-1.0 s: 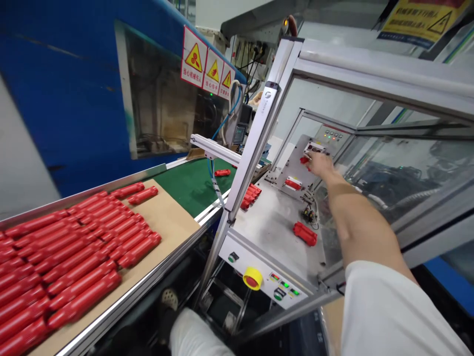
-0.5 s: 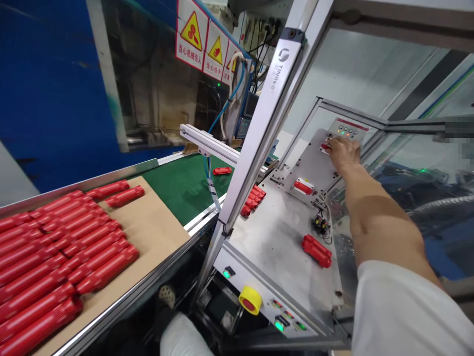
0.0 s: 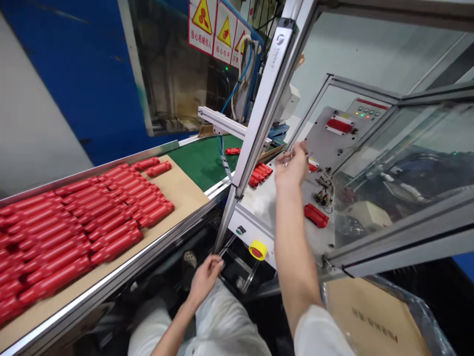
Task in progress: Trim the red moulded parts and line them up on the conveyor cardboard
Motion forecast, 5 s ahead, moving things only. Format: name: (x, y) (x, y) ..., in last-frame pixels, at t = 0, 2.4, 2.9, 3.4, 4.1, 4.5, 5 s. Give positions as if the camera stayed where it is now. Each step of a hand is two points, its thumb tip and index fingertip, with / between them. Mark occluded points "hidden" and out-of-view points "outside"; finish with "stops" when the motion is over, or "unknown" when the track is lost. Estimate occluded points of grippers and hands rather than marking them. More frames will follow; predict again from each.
small metal cutting nippers: (285, 158) hidden hidden outside outside outside outside

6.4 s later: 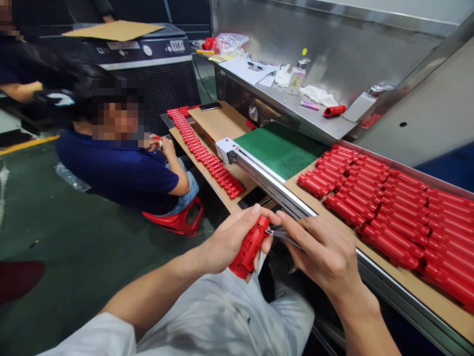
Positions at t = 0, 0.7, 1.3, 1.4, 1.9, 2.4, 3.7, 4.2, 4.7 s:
red moulded plastic housing: (250, 246) (253, 234) (270, 226) (270, 227) (287, 247) (274, 252) (289, 262) (295, 266) (298, 261)
small metal cutting nippers: (281, 234) (303, 244) (317, 247) (317, 252) (327, 272) (311, 275) (328, 272) (338, 271) (349, 280)
left hand: (262, 205)/(280, 219) (256, 198)/(270, 207) (278, 225)/(270, 205) (281, 229)/(275, 207) (284, 258)/(271, 227) (272, 266)/(284, 262) (286, 267)/(306, 249) (291, 263)/(309, 248) (288, 258)/(313, 244)
right hand: (290, 231)/(282, 215) (272, 245)/(281, 240) (296, 243)/(294, 240) (295, 247)/(293, 243) (300, 263)/(301, 245) (303, 272)/(306, 247) (306, 273)/(299, 255) (311, 266)/(305, 259) (325, 279)/(314, 256)

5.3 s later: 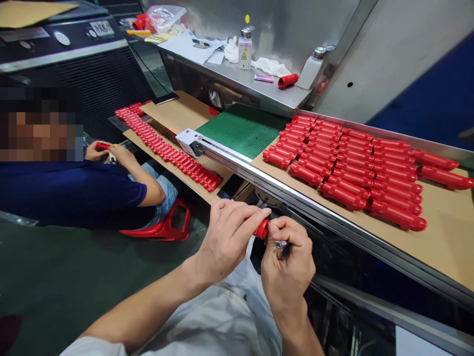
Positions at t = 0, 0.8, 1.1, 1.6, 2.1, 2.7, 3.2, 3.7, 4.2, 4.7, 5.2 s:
red moulded plastic housing: (261, 228) (251, 232) (257, 238) (258, 238) (258, 238) (260, 239) (260, 242) (260, 244) (258, 242) (250, 238) (248, 235)
small metal cutting nippers: (282, 246) (285, 248) (284, 247) (285, 244) (281, 242) (281, 241) (283, 240) (284, 239) (282, 235) (274, 232) (273, 232)
left hand: (249, 225)/(268, 211) (251, 232)/(262, 217) (251, 234)/(270, 219) (254, 242)/(270, 225) (255, 240)/(268, 222) (256, 240)/(269, 222) (257, 244)/(271, 225) (259, 246)/(271, 227) (260, 244)/(271, 224) (252, 240)/(262, 220) (250, 242)/(257, 220)
right hand: (271, 234)/(274, 236) (284, 244)/(280, 225) (285, 244)/(286, 222) (288, 241)/(291, 221) (282, 238)/(288, 218) (282, 237)/(290, 217) (287, 235)/(293, 217) (293, 237)/(295, 218) (293, 233)/(291, 216) (278, 231)/(279, 214) (269, 229)/(268, 216)

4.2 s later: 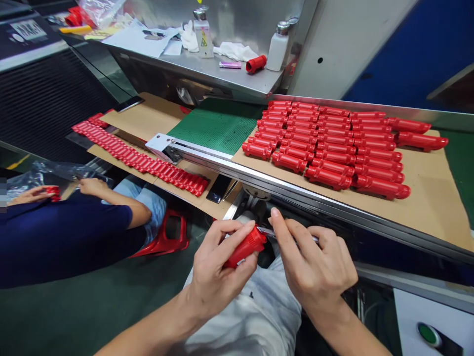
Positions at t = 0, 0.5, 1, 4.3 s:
red moulded plastic housing: (245, 247) (236, 245) (235, 240) outside
small metal cutting nippers: (270, 233) (262, 231) (262, 230) (364, 280)
left hand: (250, 247)/(256, 225) (240, 245)/(245, 222) (239, 247)/(240, 223) outside
right hand: (282, 227)/(276, 211) (267, 229)/(263, 211) (257, 228)/(254, 214) (362, 277)/(337, 276)

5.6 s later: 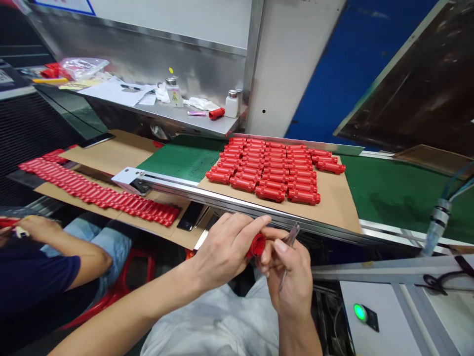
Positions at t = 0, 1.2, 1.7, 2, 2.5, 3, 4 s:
red moulded plastic housing: (256, 245) (238, 247) (223, 248) (220, 246) (202, 236) (214, 245) (299, 288)
small metal cutting nippers: (290, 247) (252, 242) (254, 238) (254, 236) (255, 232) (244, 261) outside
left hand: (256, 240)/(267, 218) (239, 247)/(247, 219) (223, 247)/(230, 220) (220, 245)/(227, 218) (203, 246)/(213, 222) (215, 252)/(224, 237) (330, 323)/(305, 296)
right hand: (276, 240)/(263, 233) (254, 249)/(251, 219) unknown

